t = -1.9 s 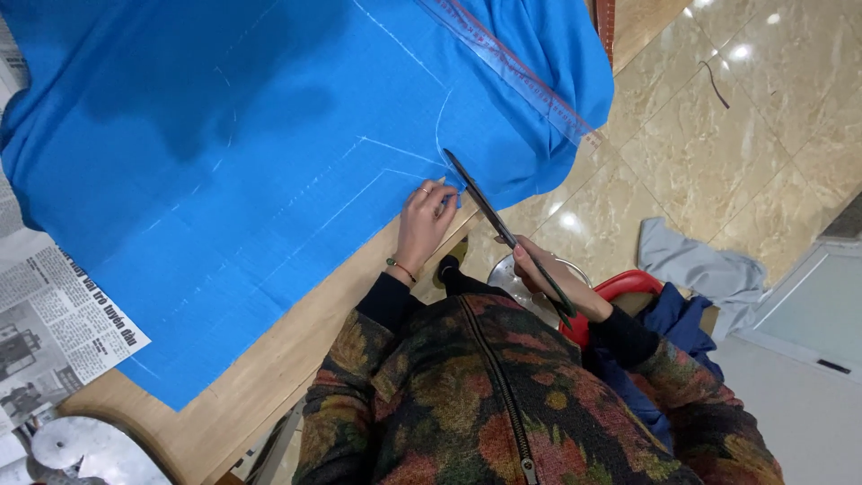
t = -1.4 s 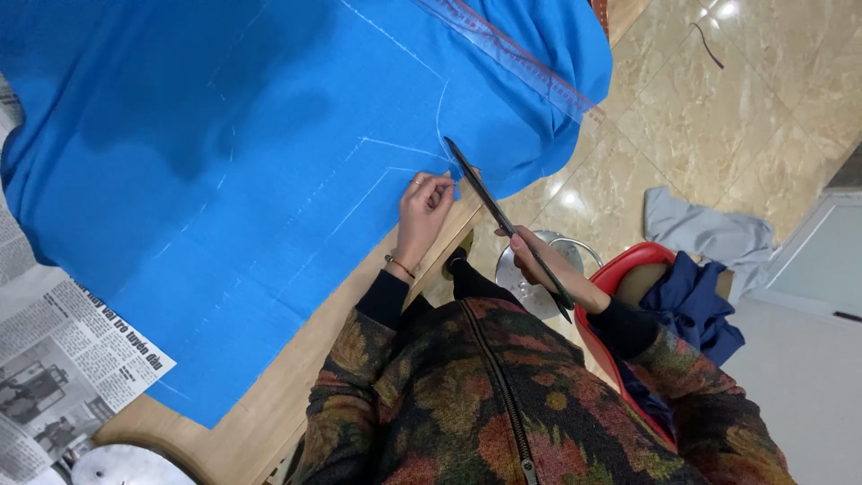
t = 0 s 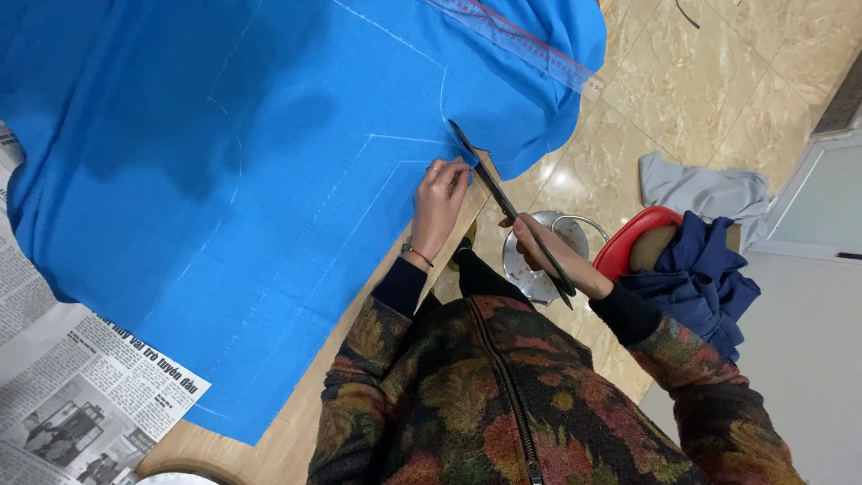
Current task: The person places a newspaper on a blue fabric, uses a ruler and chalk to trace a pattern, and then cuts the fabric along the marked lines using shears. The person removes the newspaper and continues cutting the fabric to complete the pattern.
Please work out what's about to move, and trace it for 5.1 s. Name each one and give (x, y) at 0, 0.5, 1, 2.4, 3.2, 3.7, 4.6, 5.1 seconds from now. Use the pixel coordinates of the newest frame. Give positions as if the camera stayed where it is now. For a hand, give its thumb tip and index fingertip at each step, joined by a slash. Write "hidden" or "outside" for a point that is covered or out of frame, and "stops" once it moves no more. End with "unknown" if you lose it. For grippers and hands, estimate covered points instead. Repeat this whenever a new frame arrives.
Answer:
large black tailor's shears: (513, 214) (511, 214) (499, 216) (466, 202) (449, 193) (442, 186) (438, 189) (437, 180)
chalk-marked blue fabric: (291, 170) (288, 167) (286, 161) (260, 145) stops
left hand: (464, 173)/(467, 170) (462, 171)/(465, 168) (442, 169)/(446, 167) (406, 149)/(412, 147) (397, 140)/(405, 139) (391, 136)/(396, 135) (378, 133)/(385, 131) (378, 133)/(384, 131)
right hand: (515, 214)/(503, 236) (514, 216)/(505, 235) (501, 215)/(494, 239) (470, 196)/(452, 220) (453, 187)/(429, 209) (443, 194)/(423, 200) (447, 206)/(416, 197) (440, 171)/(414, 195)

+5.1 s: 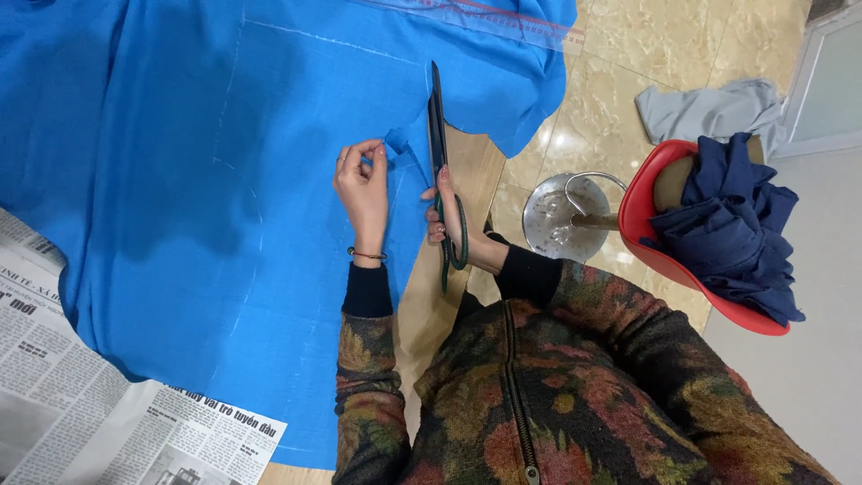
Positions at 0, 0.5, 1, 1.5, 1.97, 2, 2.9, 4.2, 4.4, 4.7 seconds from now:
large black tailor's shears: (442, 176) (440, 174) (438, 168) (436, 168) (451, 163) (453, 162) (532, 74) (522, 52) (522, 52) (502, 48)
chalk-marked blue fabric: (269, 195) (268, 194) (268, 194) (268, 196) (275, 199) (275, 200) (312, 168) stops
left hand: (375, 148)/(380, 144) (374, 149)/(378, 145) (372, 150)/(378, 147) (375, 152)/(381, 148) (401, 154)/(404, 150) (406, 153)/(408, 148) (442, 103)/(433, 96) (446, 92)/(437, 81) stops
right hand: (443, 167)/(423, 196) (443, 160)/(423, 193) (439, 153)/(420, 189) (434, 155)/(419, 190) (455, 152)/(434, 187) (460, 150)/(439, 187) (540, 64)/(550, 102) (521, 51)/(541, 80) (520, 50)/(542, 79) (500, 48)/(525, 74)

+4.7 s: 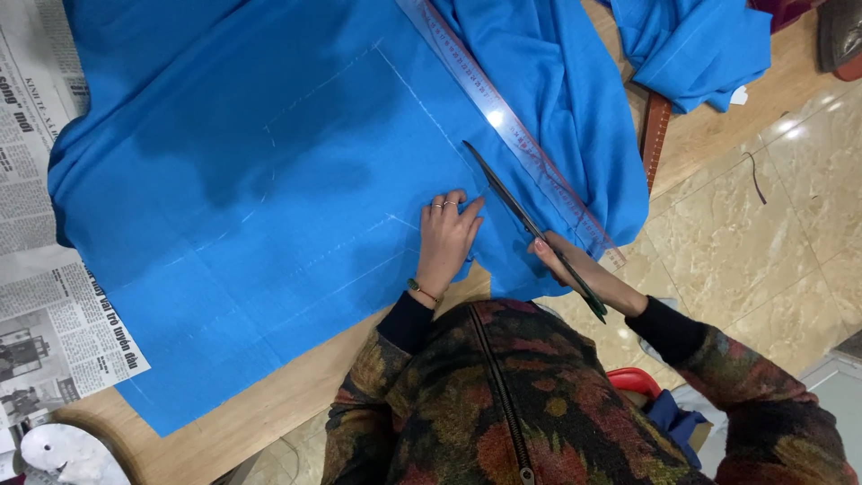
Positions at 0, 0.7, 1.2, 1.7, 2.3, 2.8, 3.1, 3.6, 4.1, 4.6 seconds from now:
large black tailor's shears: (536, 233) (535, 225) (528, 222) (520, 213) (513, 205) (504, 188) (506, 183) (490, 165) (481, 154) (478, 148)
right hand: (531, 236)/(540, 263) (526, 236)/(530, 254) (524, 228)/(526, 247) (517, 219)/(518, 243) (511, 203)/(513, 236) (499, 195)/(501, 214) (502, 188)/(505, 204) (482, 171)/(490, 190) (474, 160)/(480, 184) (470, 149)/(478, 179)

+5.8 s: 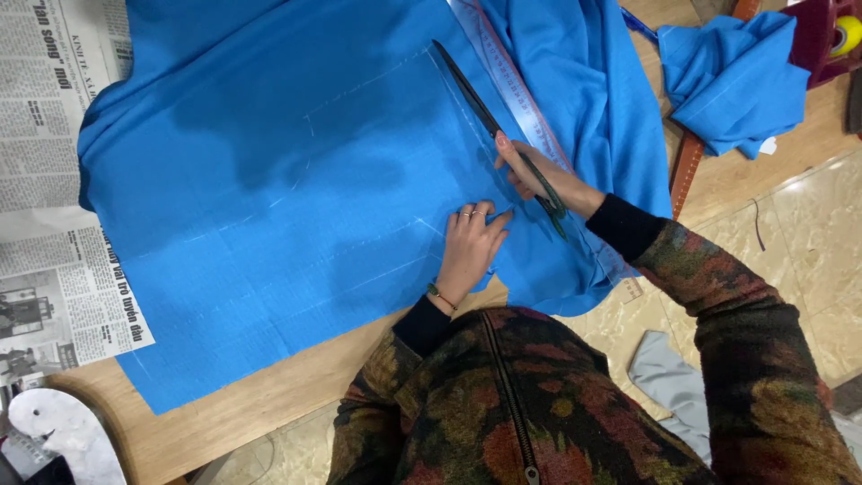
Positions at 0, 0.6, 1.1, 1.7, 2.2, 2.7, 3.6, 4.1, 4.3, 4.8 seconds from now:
large black tailor's shears: (500, 136) (494, 130) (503, 143) (570, 224) (607, 160) (572, 257) (626, 262) (610, 272) (605, 269) (599, 266)
chalk-marked blue fabric: (362, 174) (362, 174) (362, 174) (362, 181) (353, 191) (354, 202) (354, 202) (360, 210) stops
clear ruler with red markings: (528, 115) (528, 115) (528, 115) (546, 157) (613, 160) (595, 176) stops
left hand: (507, 229)/(507, 215) (507, 228)/(507, 214) (506, 232)/(507, 216) (470, 276)/(471, 265) (450, 312)/(450, 300) (474, 286)/(463, 281) (499, 287)/(495, 287) (500, 288)/(499, 287) stops
right hand: (495, 136)/(494, 165) (490, 128)/(490, 161) (505, 147)/(500, 178) (562, 243)/(568, 243) (586, 170)/(608, 170) (574, 284)/(569, 274) (647, 268)/(619, 273) (632, 275)/(598, 277) (623, 277)/(587, 271) (614, 271)/(581, 268)

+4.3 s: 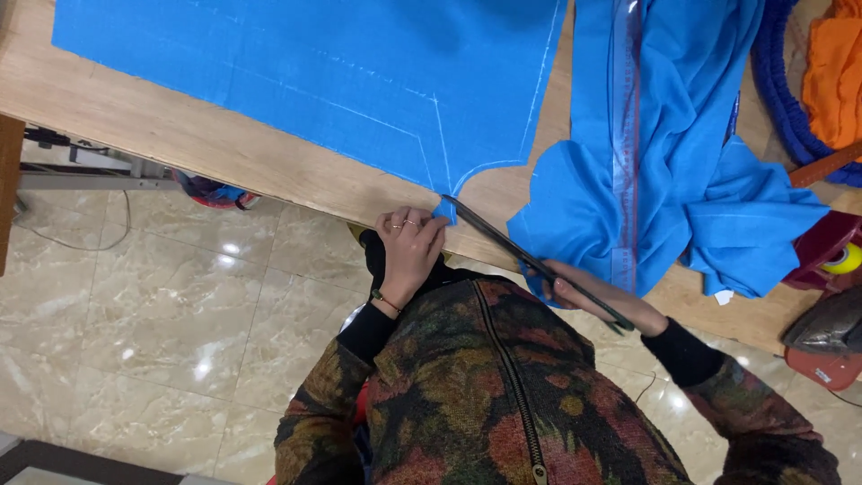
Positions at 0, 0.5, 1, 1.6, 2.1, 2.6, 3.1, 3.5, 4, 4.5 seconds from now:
large black tailor's shears: (539, 267) (538, 259) (541, 270) (502, 275) (493, 297) (459, 282) (441, 262) (437, 254) (445, 250) (494, 201)
chalk-marked blue fabric: (388, 74) (389, 76) (373, 36) stops
left hand: (441, 226)/(444, 221) (443, 227)/(448, 224) (430, 223)/(432, 222) (411, 203)/(412, 191) (422, 215)/(424, 191) (421, 217)/(419, 190) stops
right hand: (550, 276)/(522, 264) (549, 263)/(521, 256) (552, 279)/(528, 259) (516, 278)/(484, 279) (515, 298)/(476, 298) (469, 291)/(444, 282) (433, 273)/(427, 272) (434, 262)/(423, 267) (447, 252)/(429, 268) (492, 209)/(482, 196)

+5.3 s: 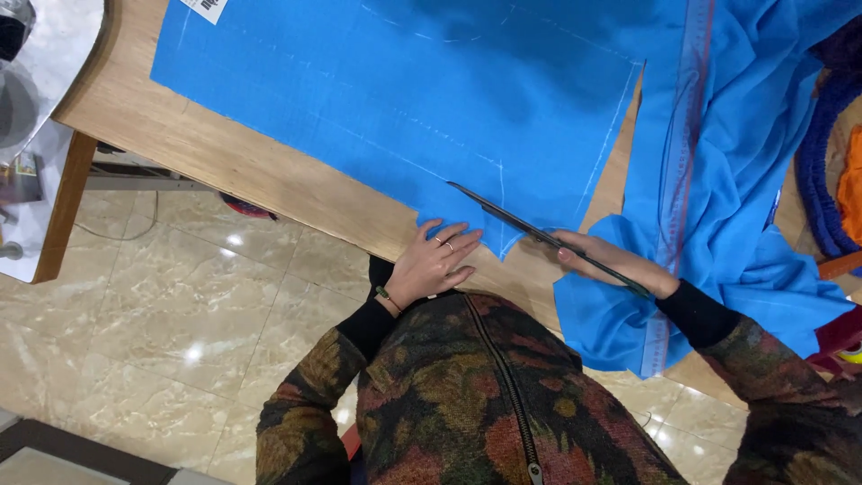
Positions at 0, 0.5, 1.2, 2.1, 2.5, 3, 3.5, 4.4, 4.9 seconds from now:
large black tailor's shears: (551, 240) (520, 221) (485, 197) (408, 158) (380, 143) (357, 129) (324, 113) (284, 97) (249, 82)
left hand: (477, 264)/(480, 242) (475, 265)/(481, 241) (477, 268)/(481, 242) (473, 275)/(478, 241) (467, 277)/(479, 241) (443, 270)/(464, 238) (267, 138)/(237, 109) (252, 128)/(219, 106) (250, 129)/(215, 104)
right hand: (549, 247)/(532, 226) (509, 238)/(505, 216) (476, 206)/(484, 192) (406, 158)/(425, 180) (372, 141)/(401, 167) (340, 128)/(371, 148) (303, 115)/(340, 128) (263, 96)/(308, 125) (223, 81)/(276, 110)

